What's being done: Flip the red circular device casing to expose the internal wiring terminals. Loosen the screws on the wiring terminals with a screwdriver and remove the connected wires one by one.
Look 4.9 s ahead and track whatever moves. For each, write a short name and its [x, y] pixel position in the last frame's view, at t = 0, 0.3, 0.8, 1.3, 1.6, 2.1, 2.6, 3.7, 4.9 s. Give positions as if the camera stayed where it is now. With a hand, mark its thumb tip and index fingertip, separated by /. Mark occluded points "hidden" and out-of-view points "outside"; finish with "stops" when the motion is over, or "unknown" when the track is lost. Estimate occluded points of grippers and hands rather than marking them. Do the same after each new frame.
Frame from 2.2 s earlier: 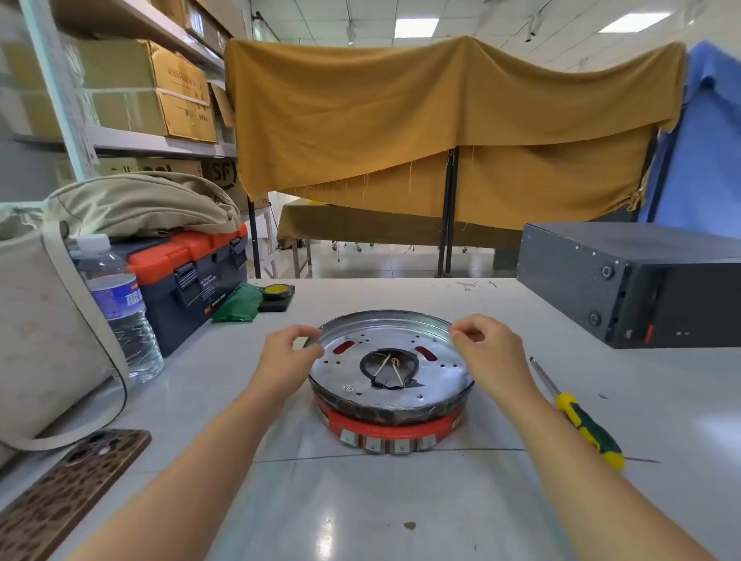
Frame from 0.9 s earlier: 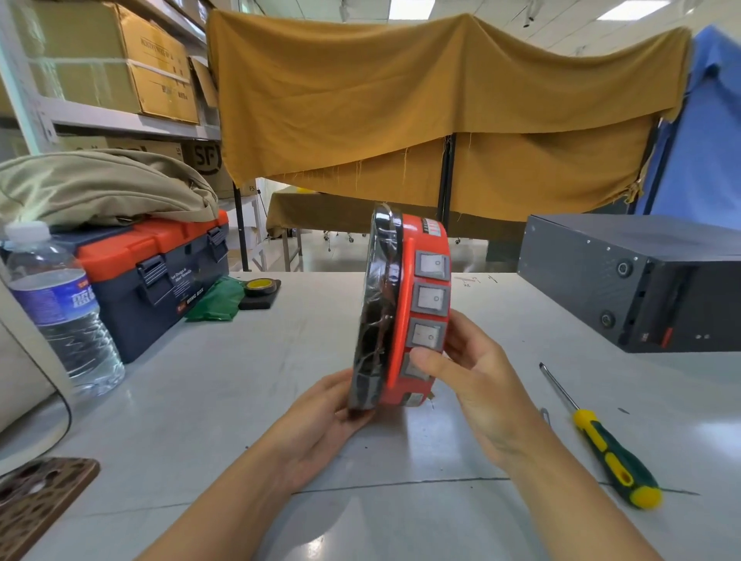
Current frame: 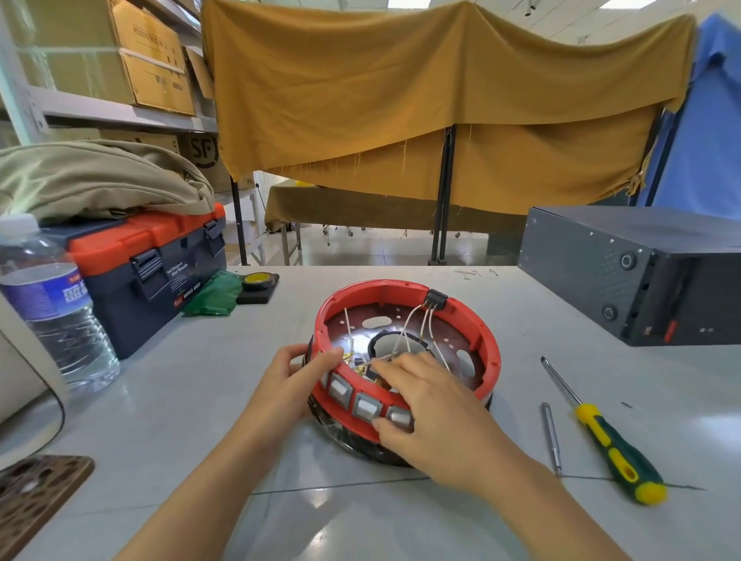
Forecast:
red circular device casing: [401, 364] [393, 384] [395, 402] [383, 410] [392, 414] [401, 450] [395, 425] [400, 424] [403, 451]
green and yellow screwdriver: [594, 421] [594, 421] [594, 421] [594, 421] [594, 421] [594, 421] [594, 421] [562, 379] [475, 295]
left hand: [340, 349]/[329, 345] [320, 356]/[332, 365] [330, 365]/[328, 351] [286, 339]/[285, 346] [322, 379]/[307, 346] [321, 354]/[317, 339] [315, 366]/[326, 345] [320, 361]/[335, 348] [317, 370]/[342, 358]
right hand: [364, 403]/[358, 341] [399, 366]/[397, 337] [466, 364]/[466, 323] [489, 332]/[475, 338] [464, 335]/[451, 328] [466, 373]/[445, 337] [477, 361]/[464, 339] [549, 367]/[547, 363] [468, 281]/[452, 289]

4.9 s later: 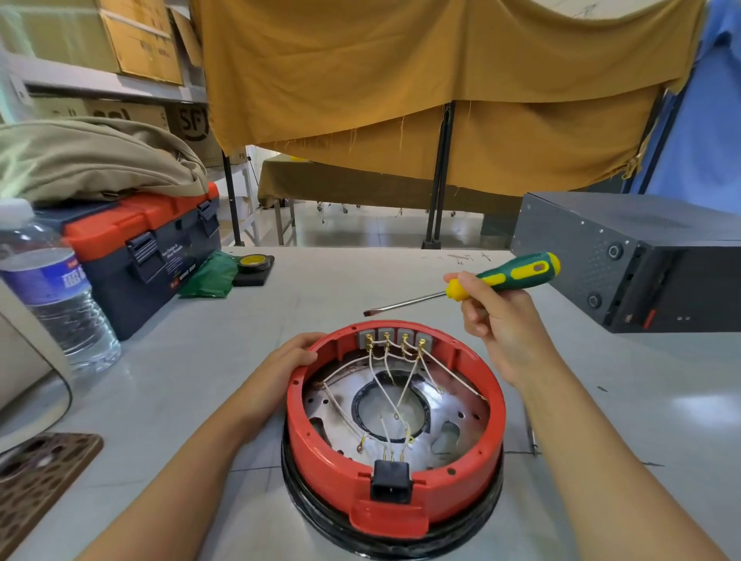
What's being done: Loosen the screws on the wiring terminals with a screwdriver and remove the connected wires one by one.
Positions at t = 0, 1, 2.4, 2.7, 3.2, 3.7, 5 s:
red circular device casing: [394, 430] [377, 427] stops
green and yellow screwdriver: [465, 287] [435, 260] [434, 265] [432, 265] [446, 267] stops
left hand: [314, 355]/[338, 344] [353, 335]/[378, 326] [369, 332]/[388, 325] stops
right hand: [459, 274]/[444, 281] [421, 245]/[418, 261] [417, 248]/[417, 269] [415, 247]/[416, 274] [437, 251]/[432, 276] [440, 257]/[437, 276] [436, 250]/[432, 277]

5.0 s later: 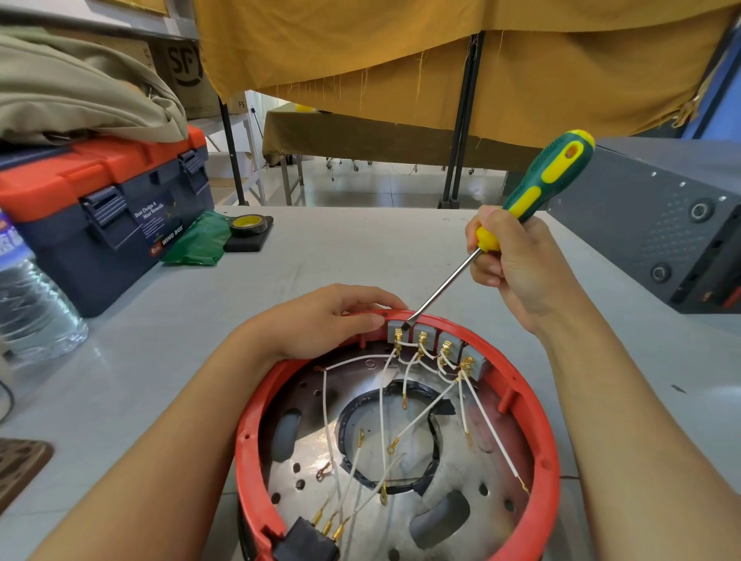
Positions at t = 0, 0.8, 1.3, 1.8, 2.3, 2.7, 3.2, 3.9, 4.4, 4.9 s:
green and yellow screwdriver: [494, 234] [495, 243] [514, 231] [486, 229] [479, 227] [486, 240] [488, 232] [486, 228] [491, 237] [493, 247]
right hand: [474, 209]/[469, 245] [483, 220]/[476, 251] [501, 207]/[499, 235] [471, 200]/[471, 234] [462, 200]/[461, 234] [476, 222]/[471, 247] [473, 206]/[471, 240] [472, 197]/[473, 233] [478, 214]/[475, 244] [481, 228]/[480, 253]

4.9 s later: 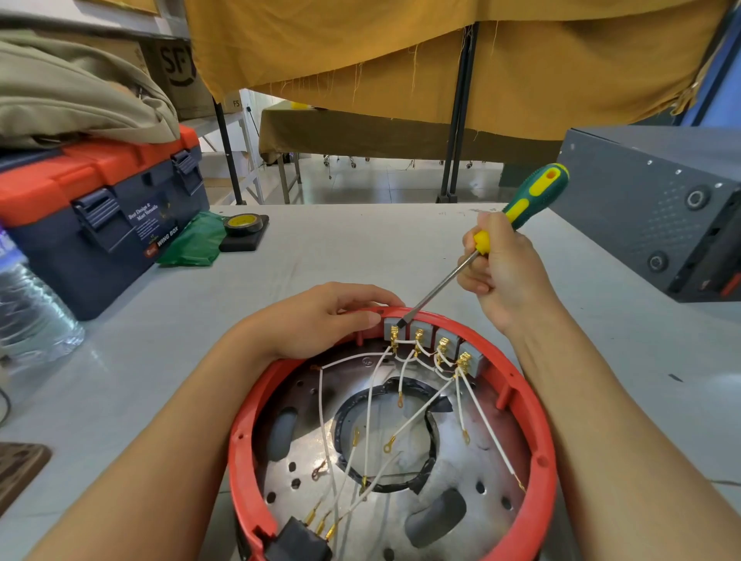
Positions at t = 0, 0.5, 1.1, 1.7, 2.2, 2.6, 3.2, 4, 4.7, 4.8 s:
red circular device casing: [391, 438] [387, 436] [388, 436] [387, 436] [388, 436] [388, 436] [376, 444] [386, 447] stops
green and yellow screwdriver: [486, 239] [478, 228] [482, 228] [479, 233] [480, 225] [533, 225] [534, 269] [526, 276] stops
left hand: [379, 313]/[406, 302] [371, 312]/[398, 301] [371, 312]/[400, 301] [374, 312]/[400, 300] [372, 311]/[401, 301] [364, 309]/[399, 296] [388, 336]/[405, 303] stops
right hand: [474, 221]/[473, 247] [468, 207]/[467, 237] [468, 201]/[464, 234] [456, 212]/[454, 246] [466, 195]/[461, 231] [509, 195]/[495, 219] [510, 241]/[501, 270] [503, 253]/[493, 285] [513, 251]/[504, 282] [514, 252]/[505, 281]

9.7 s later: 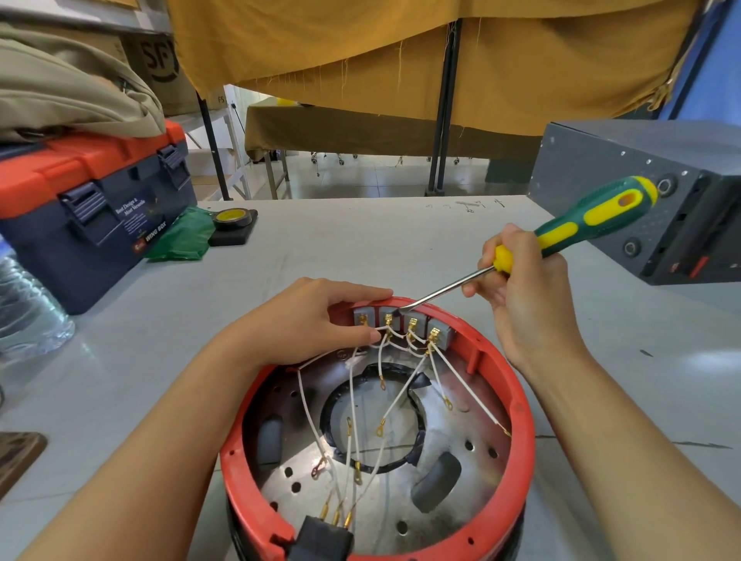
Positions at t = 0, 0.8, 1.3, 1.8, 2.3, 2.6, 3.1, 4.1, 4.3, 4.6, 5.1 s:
green and yellow screwdriver: [512, 256] [468, 215] [472, 218] [472, 221] [462, 210] [455, 209] [467, 221] [461, 205] [457, 206] [446, 211] [455, 205]
right hand: [495, 233]/[488, 262] [448, 191]/[449, 225] [455, 201]/[458, 228] [457, 204]/[460, 229] [442, 189]/[447, 217] [434, 186]/[439, 222] [451, 206]/[455, 230] [440, 187]/[448, 219] [436, 187]/[444, 220] [426, 192]/[435, 225] [435, 184]/[446, 218]

